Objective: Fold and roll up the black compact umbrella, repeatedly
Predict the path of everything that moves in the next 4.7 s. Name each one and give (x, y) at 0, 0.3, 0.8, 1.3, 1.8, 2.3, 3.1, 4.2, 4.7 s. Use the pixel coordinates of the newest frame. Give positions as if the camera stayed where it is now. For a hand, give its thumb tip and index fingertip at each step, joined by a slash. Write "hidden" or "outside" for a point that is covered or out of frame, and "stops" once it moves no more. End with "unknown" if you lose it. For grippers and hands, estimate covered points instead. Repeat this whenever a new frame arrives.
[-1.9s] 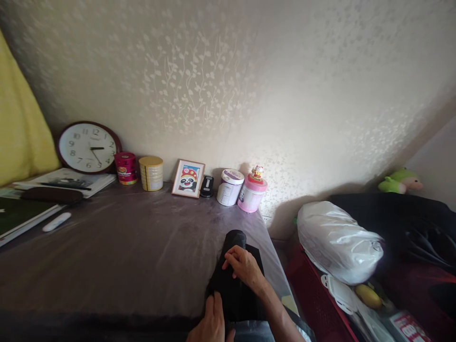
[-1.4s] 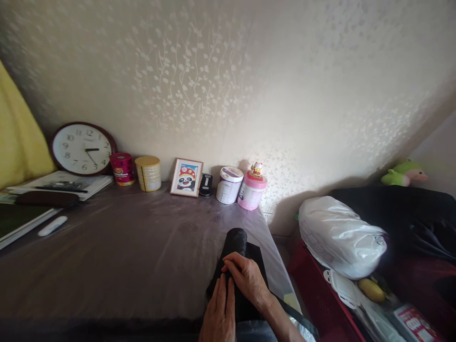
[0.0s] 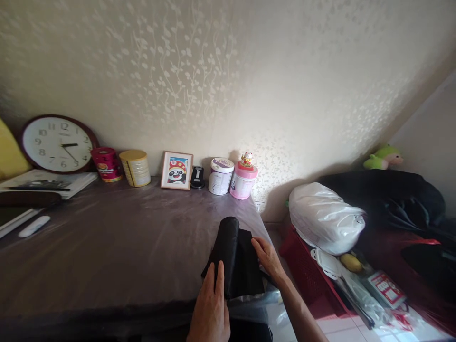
left hand: (217, 298)/(222, 263) (217, 298)/(222, 262) (218, 296)/(220, 261) (212, 295)/(215, 264) (210, 295)/(208, 261) stops
right hand: (253, 240)/(249, 241) (247, 238)/(246, 236) (237, 230)/(235, 229) (222, 230)/(222, 226) (218, 235)/(216, 229) (216, 252)/(209, 251) (239, 219)/(236, 216) (235, 237)/(234, 232) (222, 236)/(223, 229)

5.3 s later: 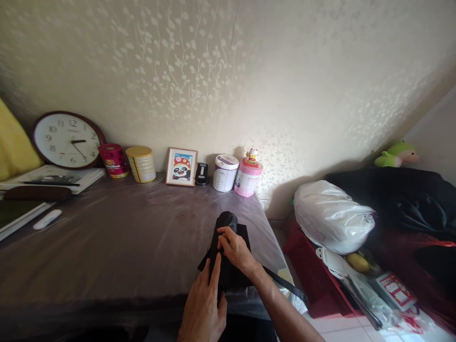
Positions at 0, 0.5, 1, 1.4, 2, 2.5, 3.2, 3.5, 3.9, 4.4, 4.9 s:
left hand: (218, 290)/(219, 255) (217, 289)/(217, 257) (218, 289)/(218, 256) (217, 289)/(217, 256) (217, 287)/(217, 256) (216, 287)/(215, 255) (211, 283)/(208, 253) (212, 284)/(214, 254) (212, 284)/(213, 253) stops
right hand: (222, 237)/(216, 232) (221, 238)/(212, 236) (231, 212)/(226, 212) (249, 229)/(245, 231) (235, 239)/(234, 229) (232, 235)/(232, 229) (220, 247)/(213, 239) (219, 248)/(210, 245) (216, 231)/(208, 229) (224, 214)/(220, 211) (243, 228)/(239, 229)

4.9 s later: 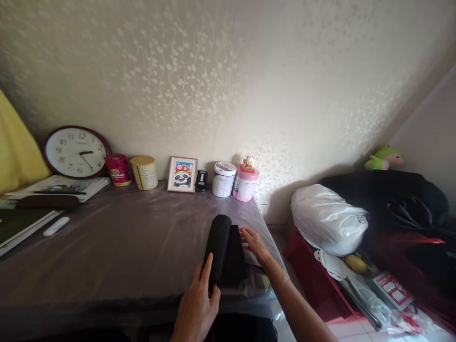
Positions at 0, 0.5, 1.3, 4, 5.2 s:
black compact umbrella: (220, 252) (220, 253) (219, 252) (216, 244) (217, 250)
left hand: (211, 282)/(211, 253) (211, 283)/(210, 254) (213, 286)/(216, 256) (206, 298)/(193, 274) unknown
right hand: (242, 230)/(238, 231) (234, 239)/(228, 234) (227, 232)/(224, 230) (221, 232)/(222, 226) (219, 236)/(217, 233)

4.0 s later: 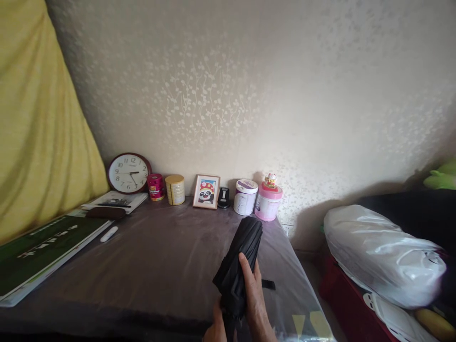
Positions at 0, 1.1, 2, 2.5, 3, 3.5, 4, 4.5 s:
black compact umbrella: (238, 268) (239, 276) (239, 282) (240, 284) (238, 285) (237, 283) (229, 280) (216, 276)
right hand: (244, 256)/(244, 249) (242, 260)/(239, 257) (245, 260)/(238, 260) (245, 260)/(239, 261) unknown

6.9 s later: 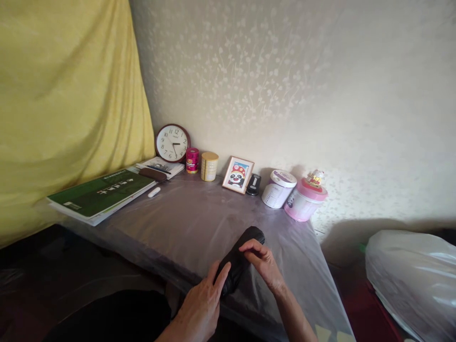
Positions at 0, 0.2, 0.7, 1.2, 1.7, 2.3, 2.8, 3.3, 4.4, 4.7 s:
black compact umbrella: (237, 260) (240, 260) (233, 259) (235, 258) (249, 263) (243, 246) (249, 261) (250, 261) (256, 273) (259, 274)
left hand: (209, 301)/(229, 264) (209, 301)/(228, 263) (203, 276)/(210, 247) (207, 282)/(210, 247) (223, 289)/(225, 249) (222, 298)/(217, 287) (228, 301)/(231, 276) (230, 300)/(232, 265) (225, 311)/(234, 265) (223, 313)/(236, 265)
right hand: (246, 252)/(240, 252) (260, 264)/(255, 264) (280, 272)/(274, 269) (281, 274)/(274, 272) (283, 277)/(276, 278) (289, 265)/(280, 261) (275, 279)/(271, 273) (298, 296)/(295, 299) (268, 246)/(258, 241) (265, 238)/(255, 234)

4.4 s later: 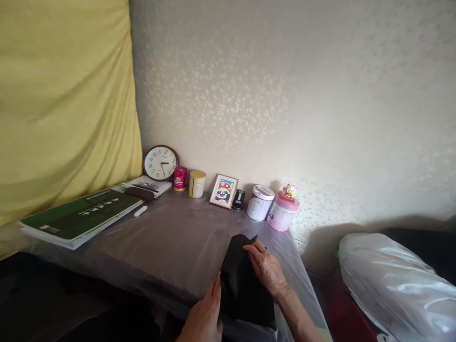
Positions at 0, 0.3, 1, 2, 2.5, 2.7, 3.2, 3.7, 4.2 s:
left hand: (214, 322)/(221, 275) (212, 324)/(224, 275) (215, 317)/(223, 292) (217, 305)/(231, 279) (213, 322)/(230, 278) (215, 323)/(230, 277) (213, 328)/(230, 279) (217, 321)/(226, 286) (224, 312)/(234, 284)
right hand: (251, 252)/(242, 248) (249, 245)/(240, 243) (227, 249)/(226, 251) (237, 242)/(230, 244) (272, 267)/(271, 268) (272, 270)/(272, 269) (246, 260)/(245, 253) (230, 259)/(233, 250) (226, 260)/(220, 264)

